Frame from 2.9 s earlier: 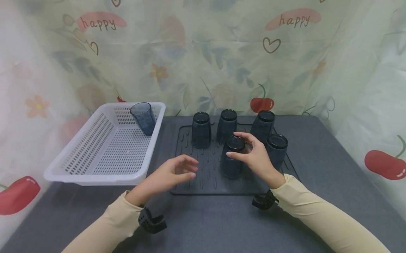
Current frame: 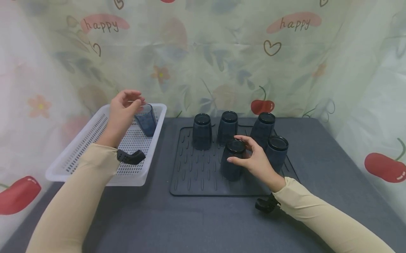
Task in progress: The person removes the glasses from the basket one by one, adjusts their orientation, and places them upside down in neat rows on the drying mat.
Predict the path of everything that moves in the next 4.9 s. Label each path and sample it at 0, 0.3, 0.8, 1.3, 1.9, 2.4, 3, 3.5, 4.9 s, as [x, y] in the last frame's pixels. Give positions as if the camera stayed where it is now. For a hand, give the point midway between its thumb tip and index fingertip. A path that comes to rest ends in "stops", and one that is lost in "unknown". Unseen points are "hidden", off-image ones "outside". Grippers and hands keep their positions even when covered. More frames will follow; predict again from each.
left hand: [144, 98] [135, 99] [135, 103] [137, 107] [140, 111] [143, 113] stops

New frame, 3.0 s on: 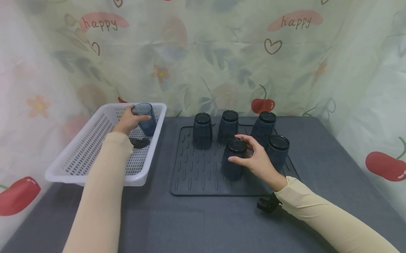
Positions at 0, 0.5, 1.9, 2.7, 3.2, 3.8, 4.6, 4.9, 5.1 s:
dark blue translucent glass: [145, 119] [145, 120] [143, 122] [138, 127] [136, 128] [133, 124] [131, 114] [134, 110] [138, 108]
left hand: [144, 112] [145, 112] [144, 115] [140, 117] [136, 118] [131, 114] [127, 105] [129, 102] [132, 101]
right hand: [231, 146] [232, 145] [231, 146] [231, 146] [231, 145] [232, 144] [237, 134] [237, 131] [238, 129]

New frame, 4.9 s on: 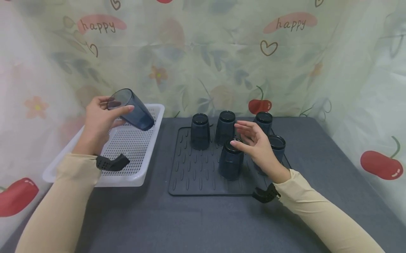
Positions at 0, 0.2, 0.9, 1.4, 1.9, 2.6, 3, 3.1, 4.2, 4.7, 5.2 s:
dark blue translucent glass: [132, 110] [136, 109] [163, 113] [186, 122] [199, 128] [206, 131] [207, 132] [208, 133] [212, 139] [212, 144] [212, 147]
left hand: [126, 103] [130, 102] [153, 108] [173, 118] [184, 125] [191, 127] [193, 128] [192, 129] [196, 144] [202, 154] [202, 154]
right hand: [234, 131] [235, 129] [235, 125] [229, 126] [220, 130] [217, 134] [218, 136] [218, 136] [225, 131] [220, 130] [216, 133]

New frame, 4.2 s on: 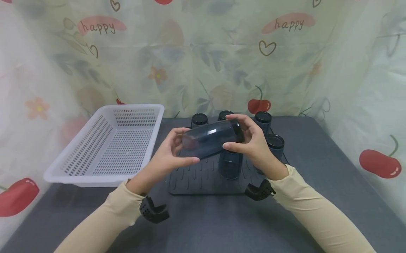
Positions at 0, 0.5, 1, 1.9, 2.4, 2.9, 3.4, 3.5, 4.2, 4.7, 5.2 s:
dark blue translucent glass: [211, 138] [211, 143] [211, 146] [205, 146] [199, 151] [194, 156] [194, 159] stops
left hand: [195, 144] [202, 153] [201, 154] [184, 167] [185, 181] [185, 186] [184, 186] [184, 187] [182, 185] stops
right hand: [224, 130] [219, 130] [215, 132] [208, 132] [199, 138] [193, 143] [192, 146] [192, 146] stops

